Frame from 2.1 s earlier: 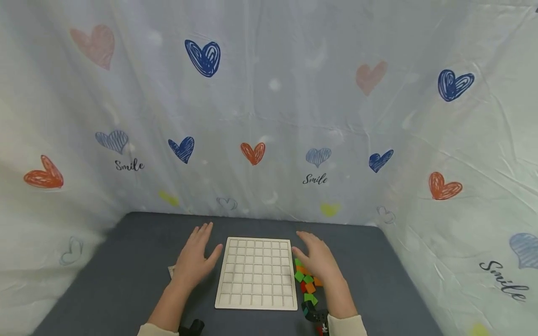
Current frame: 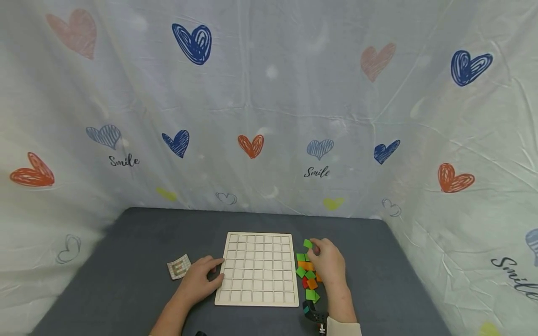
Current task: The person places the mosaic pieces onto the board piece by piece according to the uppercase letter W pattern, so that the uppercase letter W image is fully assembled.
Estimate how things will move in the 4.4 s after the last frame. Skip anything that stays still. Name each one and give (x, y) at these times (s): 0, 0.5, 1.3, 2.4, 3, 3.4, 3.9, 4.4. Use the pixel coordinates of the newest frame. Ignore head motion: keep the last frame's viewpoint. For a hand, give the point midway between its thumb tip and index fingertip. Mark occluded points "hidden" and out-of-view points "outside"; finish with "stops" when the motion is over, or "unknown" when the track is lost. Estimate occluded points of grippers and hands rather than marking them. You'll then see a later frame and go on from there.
green square tile: (308, 244) (287, 246) (277, 257) stops
orange square tile: (319, 278) (319, 278) (319, 278) (319, 278) (319, 278) (321, 277) (322, 268) (326, 253)
right hand: (308, 247) (288, 247) (278, 257) (301, 242) (320, 263) (323, 277) (324, 271) (327, 256)

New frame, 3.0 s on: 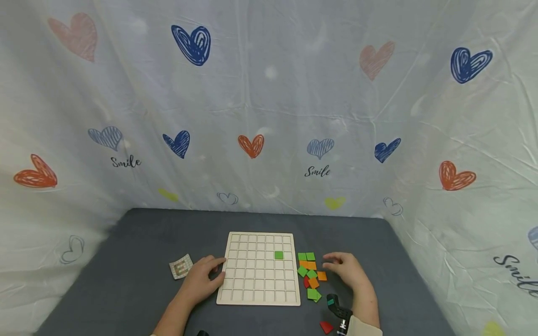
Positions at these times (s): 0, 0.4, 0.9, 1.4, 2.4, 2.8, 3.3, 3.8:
orange square tile: (322, 276) (322, 276) (323, 267) (327, 252) (288, 254) (281, 264) stops
right hand: (321, 262) (324, 276) (325, 270) (328, 256) (289, 256) (282, 264) stops

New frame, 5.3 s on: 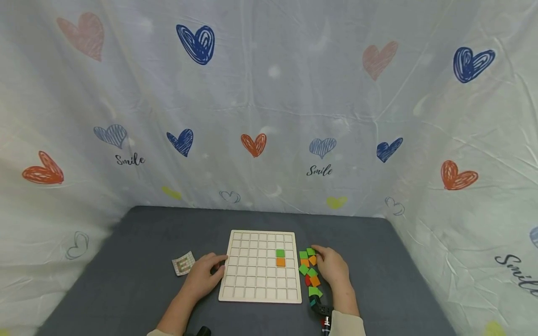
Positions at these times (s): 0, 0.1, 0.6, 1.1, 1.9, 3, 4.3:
green square tile: (311, 251) (311, 252) (314, 252) (325, 244) (297, 257) (280, 274) (281, 272)
right hand: (313, 252) (313, 252) (316, 253) (326, 246) (296, 261) (281, 276) (284, 272)

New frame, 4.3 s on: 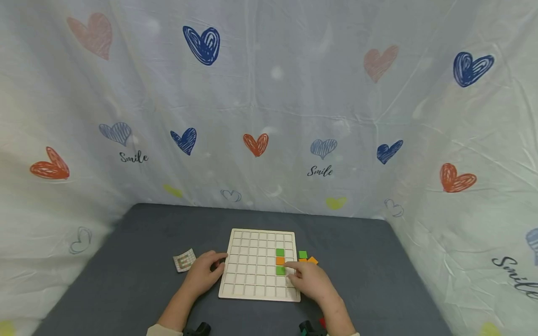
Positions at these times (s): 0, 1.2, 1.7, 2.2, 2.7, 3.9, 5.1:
red quarter-circle tile: (306, 279) (306, 279) (306, 279) (307, 271) (307, 272) (310, 267) (283, 280)
right hand: (283, 271) (302, 278) (307, 277) (305, 278) (304, 273) (308, 270) (284, 283)

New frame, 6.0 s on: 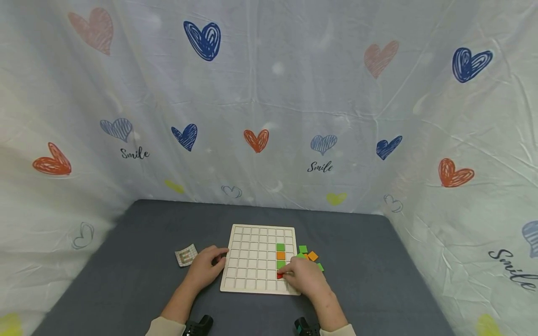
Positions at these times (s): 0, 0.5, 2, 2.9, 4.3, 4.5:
green square tile: hidden hidden (313, 284) (305, 279) (307, 274) (307, 273)
right hand: (278, 276) (288, 265) (307, 290) (307, 281) (310, 276) (308, 275)

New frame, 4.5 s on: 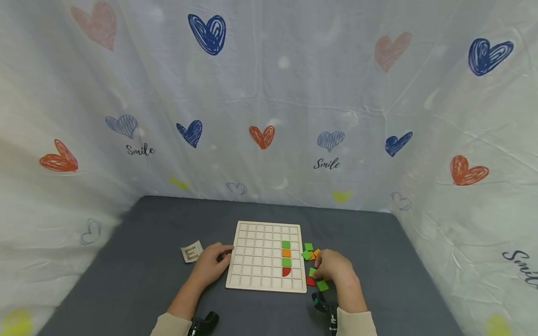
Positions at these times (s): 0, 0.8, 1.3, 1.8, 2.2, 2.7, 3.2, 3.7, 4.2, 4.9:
green square tile: (313, 272) (315, 265) (315, 248) (299, 245) (281, 252) (276, 271) stops
right hand: (313, 273) (318, 268) (318, 252) (301, 247) (282, 255) (276, 273) (276, 274) (289, 257) (315, 252) (321, 256)

